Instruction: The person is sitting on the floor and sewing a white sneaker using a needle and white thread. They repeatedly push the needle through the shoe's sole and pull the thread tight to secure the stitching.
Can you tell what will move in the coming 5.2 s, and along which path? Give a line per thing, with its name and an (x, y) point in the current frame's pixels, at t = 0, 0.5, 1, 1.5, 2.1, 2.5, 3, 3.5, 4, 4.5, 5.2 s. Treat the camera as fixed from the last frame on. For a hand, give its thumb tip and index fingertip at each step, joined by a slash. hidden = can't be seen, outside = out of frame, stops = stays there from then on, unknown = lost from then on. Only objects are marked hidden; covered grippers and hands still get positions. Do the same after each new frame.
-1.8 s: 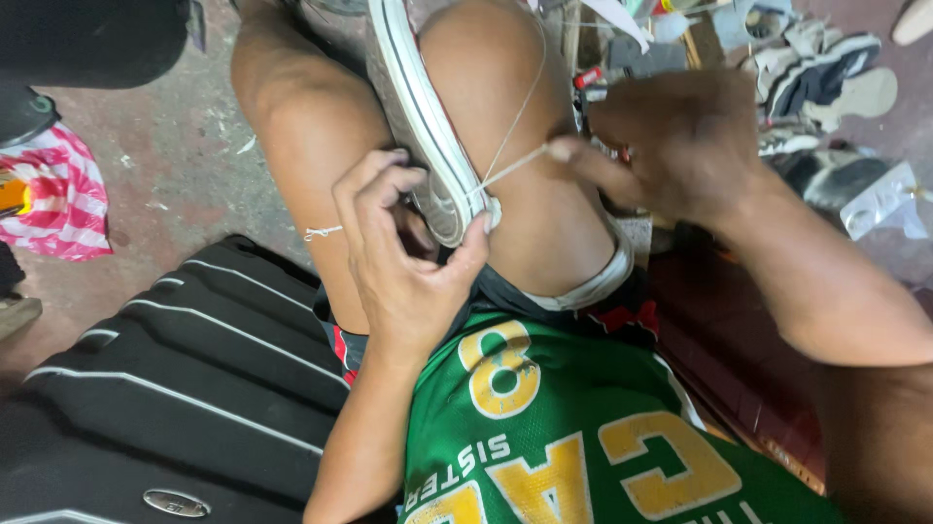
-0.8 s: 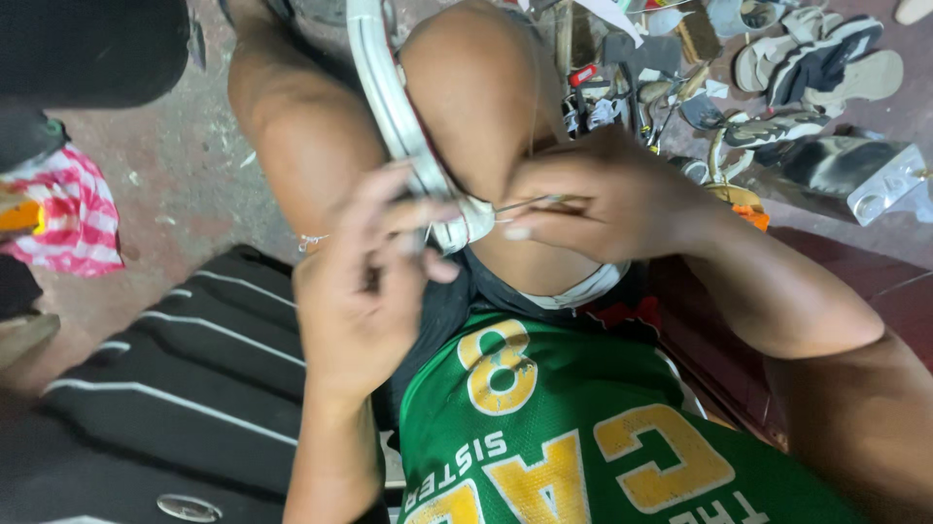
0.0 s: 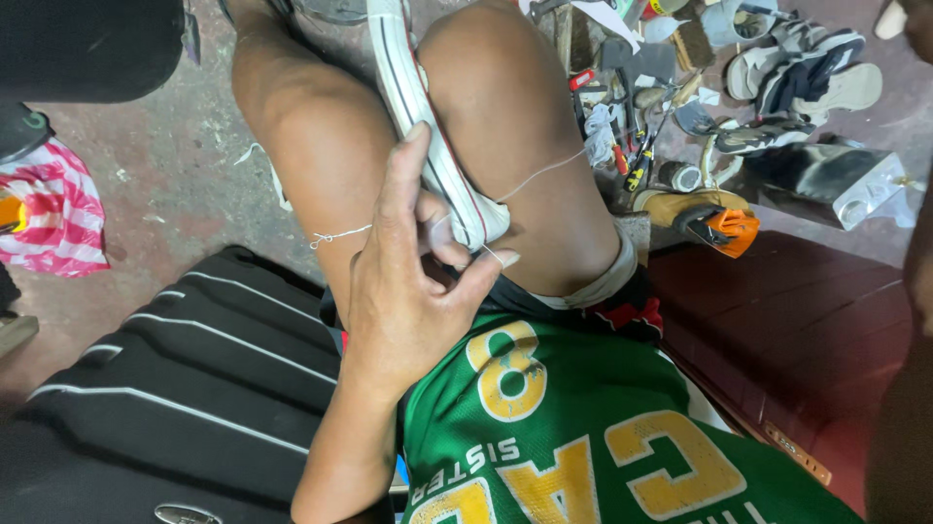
white sneaker with brown sole: (415, 114) (419, 106) (425, 112) (421, 113) (421, 114) (412, 124) (424, 123) (428, 131) (433, 131) (429, 122) (427, 116)
wooden-handled stitching needle: (488, 223) (486, 218) (484, 213) (477, 219) (486, 211) (504, 198) (532, 180) (566, 156) (523, 152) (539, 223) (522, 224)
white thread: (503, 196) (445, 217) (441, 219) (427, 231) (406, 216) (421, 213) (405, 217) (514, 200) (440, 232) (499, 174) (499, 163)
left hand: (505, 259)/(408, 129) (499, 251)/(396, 122) (411, 234)/(397, 241) (445, 240)/(401, 236) (382, 236)/(356, 196) (434, 223)/(403, 247) (381, 236)/(390, 244) (451, 234)/(407, 227) (465, 246)/(407, 236) (495, 253)/(438, 225) (492, 254)/(440, 225)
right hand: (824, 89)/(828, 80) (521, 223)/(505, 185) (452, 263)/(445, 196) (448, 240)/(436, 196) (455, 261)/(446, 163) (444, 287)/(432, 165) (455, 257)/(447, 172) (531, 185)/(545, 207) (506, 153)/(518, 188) (542, 220)/(503, 200) (543, 224)/(494, 200)

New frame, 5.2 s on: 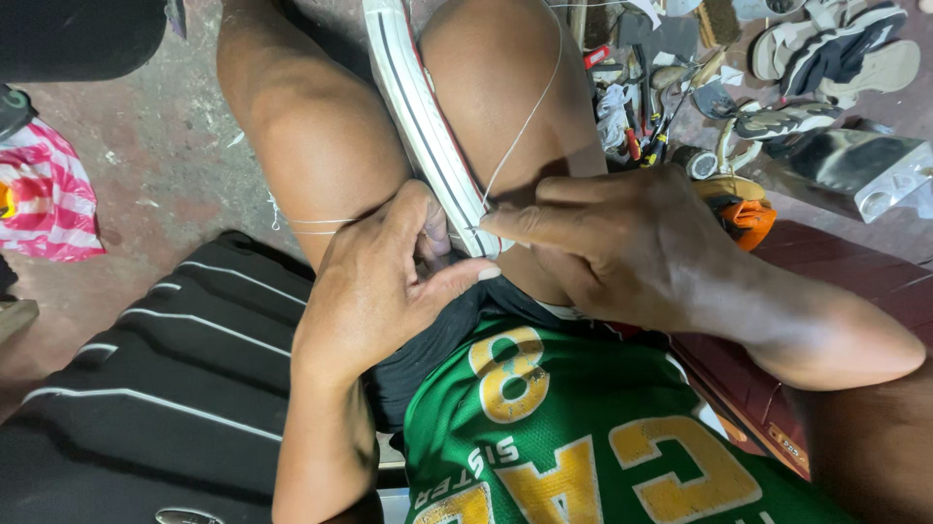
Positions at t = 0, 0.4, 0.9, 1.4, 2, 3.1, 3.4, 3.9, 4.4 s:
white sneaker with brown sole: (420, 119) (416, 125) (412, 138) (428, 127) (423, 135) (418, 142) stops
wooden-handled stitching needle: (522, 240) (546, 221) (578, 196) (582, 175) (554, 194) (539, 199) (492, 229) (465, 227) (479, 221)
white thread: (499, 172) (492, 180) (467, 230) (480, 225) (460, 227) (400, 271) (429, 261) (453, 235) (450, 231)
left hand: (489, 271)/(434, 238) (482, 260)/(441, 219) (501, 260)/(425, 216) (524, 243)/(440, 211) (522, 237)/(434, 205) (339, 296)/(342, 291) (375, 253)/(396, 239) (438, 243)/(430, 233) (432, 238)/(413, 207)
right hand: (544, 240)/(492, 215) (530, 264)/(510, 239) (556, 211)/(520, 208) (555, 192)/(526, 188) (528, 207)/(525, 198) (515, 209)/(514, 204) (507, 233)/(501, 222) (512, 229)/(494, 219) (504, 229)/(522, 209)

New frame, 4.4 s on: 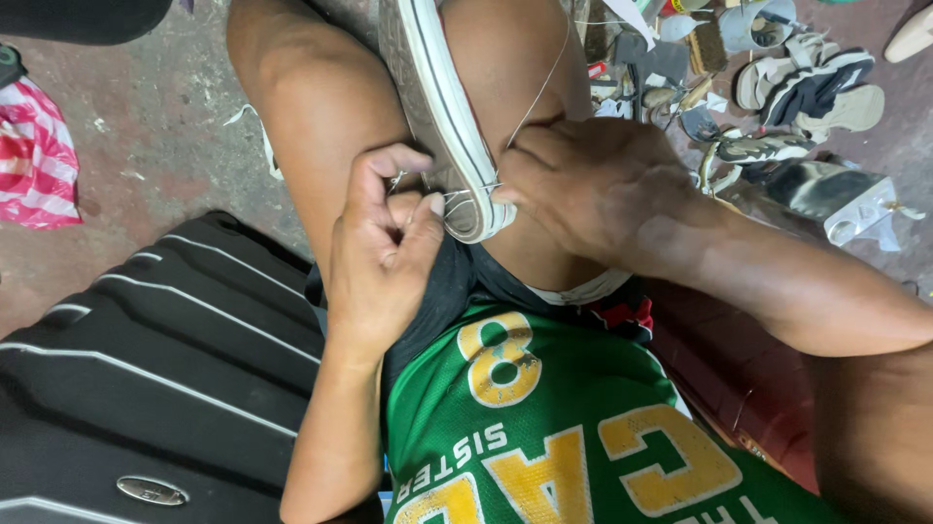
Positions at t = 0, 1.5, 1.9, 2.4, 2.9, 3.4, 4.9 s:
white sneaker with brown sole: (437, 109) (464, 89) (448, 97) (443, 88) (431, 87) (438, 79) (442, 97)
wooden-handled stitching needle: (484, 189) (558, 201) (557, 215) (557, 194) hidden hidden (553, 173)
white thread: (455, 198) (507, 168) (502, 164) (524, 206) (518, 170) (456, 189) (478, 182)
left hand: (436, 204)/(420, 171) (484, 220)/(478, 176) (457, 199)/(447, 182) (518, 230)/(477, 97) (515, 235)/(435, 87) (516, 230)/(429, 80) (452, 190)/(437, 170)
right hand: (508, 199)/(527, 180) (530, 223)/(581, 191) (507, 257)/(515, 177) (521, 234)/(524, 196) (787, 48)/(782, 23) (557, 209)/(535, 188) (484, 223)/(490, 147)

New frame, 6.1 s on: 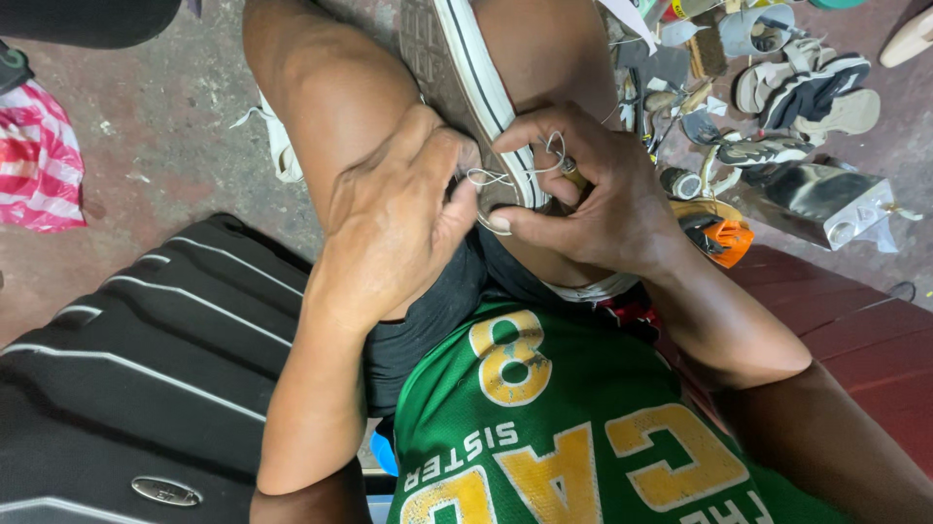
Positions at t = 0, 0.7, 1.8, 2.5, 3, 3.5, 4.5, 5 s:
white sneaker with brown sole: (466, 95) (461, 93) (459, 109) (448, 100) (457, 109) (463, 108) (465, 105) (472, 95)
wooden-handled stitching needle: (569, 170) (546, 173) (580, 192) (571, 179) (567, 171) (565, 138) (519, 204) (554, 214)
white thread: (499, 176) (475, 178) (331, 175) (416, 172) (490, 184) (462, 201) (433, 212) (550, 186)
left hand: (471, 184)/(461, 165) (402, 194)/(400, 175) (458, 195)/(425, 217) (395, 158)/(380, 176) (456, 205)/(428, 187) (492, 222)/(435, 199) (381, 183)/(328, 164) (502, 243)/(453, 192)
right hand: (501, 219)/(509, 144) (479, 214)/(488, 147) (482, 283)/(506, 74) (455, 245)/(461, 134) (520, 177)/(531, 171) (537, 131)/(535, 148) (473, 241)/(509, 164) (610, 168)/(606, 141)

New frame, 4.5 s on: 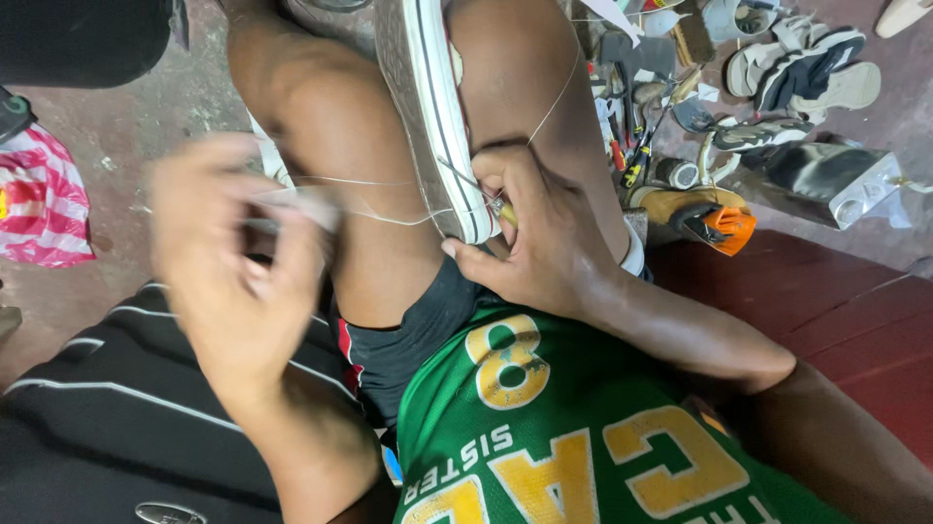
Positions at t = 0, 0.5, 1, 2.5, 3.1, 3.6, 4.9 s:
white sneaker with brown sole: (430, 109) (432, 99) (433, 82) (423, 84) (422, 91) (431, 95) (430, 100)
wooden-handled stitching needle: (496, 204) (531, 210) (569, 217) (559, 185) (535, 169) (493, 183) (494, 170)
white thread: (401, 220) (522, 182) (509, 166) (471, 193) (457, 192) (458, 199) (405, 203)
left hand: (346, 196)/(291, 182) (478, 244)/(424, 198) (492, 238)/(436, 199) (485, 212)/(448, 171) (481, 212)/(442, 174) (466, 213)/(435, 191) (370, 254)/(323, 211)
right hand: (453, 244)/(480, 164) (583, 159)/(576, 132) (538, 211)/(504, 183) (528, 183)/(506, 176) (495, 183)/(510, 172) (511, 195)/(518, 178) (531, 181)/(521, 170)

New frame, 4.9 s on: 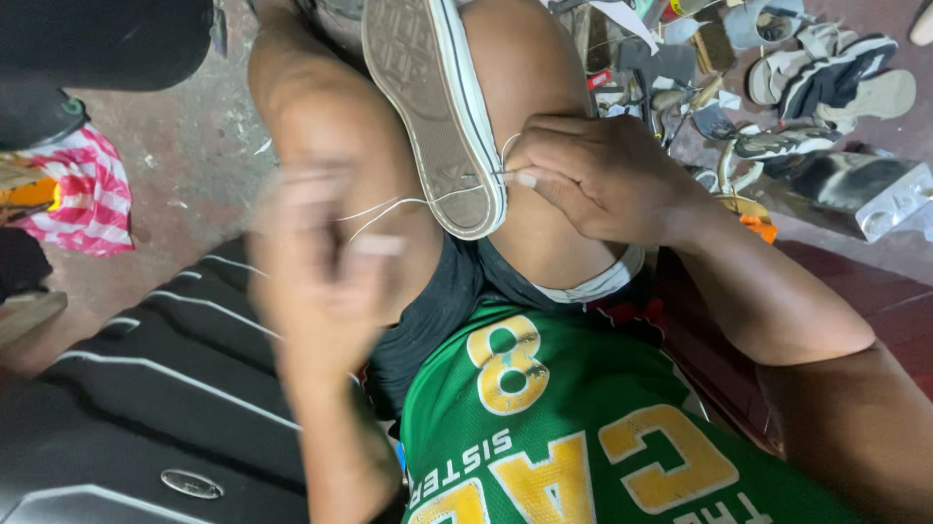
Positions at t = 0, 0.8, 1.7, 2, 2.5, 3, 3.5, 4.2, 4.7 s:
white sneaker with brown sole: (434, 109) (437, 111) (435, 109) (433, 106) (443, 79) (452, 69) (451, 70) (452, 59) (442, 64)
wooden-handled stitching needle: (493, 175) (482, 190) (528, 179) (605, 152) (591, 182) (596, 175) (602, 166) (532, 184) hidden
white thread: (408, 202) (454, 201) (465, 195) (517, 176) (519, 174) (565, 193) (504, 199) (464, 184) (539, 165)
left hand: (376, 249)/(333, 208) (433, 199)/(439, 187) (472, 210)/(441, 174) (495, 210)/(426, 159) (503, 188)/(495, 165) (470, 201)/(491, 132) (495, 224)/(511, 128) (502, 207)/(439, 84) (511, 210)/(482, 76)
right hand: (527, 185)/(519, 174) (515, 196)/(507, 183) (503, 202)/(550, 176) (557, 164)/(603, 161) (542, 189)/(588, 179) (632, 222)/(667, 230) (535, 202)/(594, 201) (493, 174)/(509, 167) (697, 69)/(705, 57)

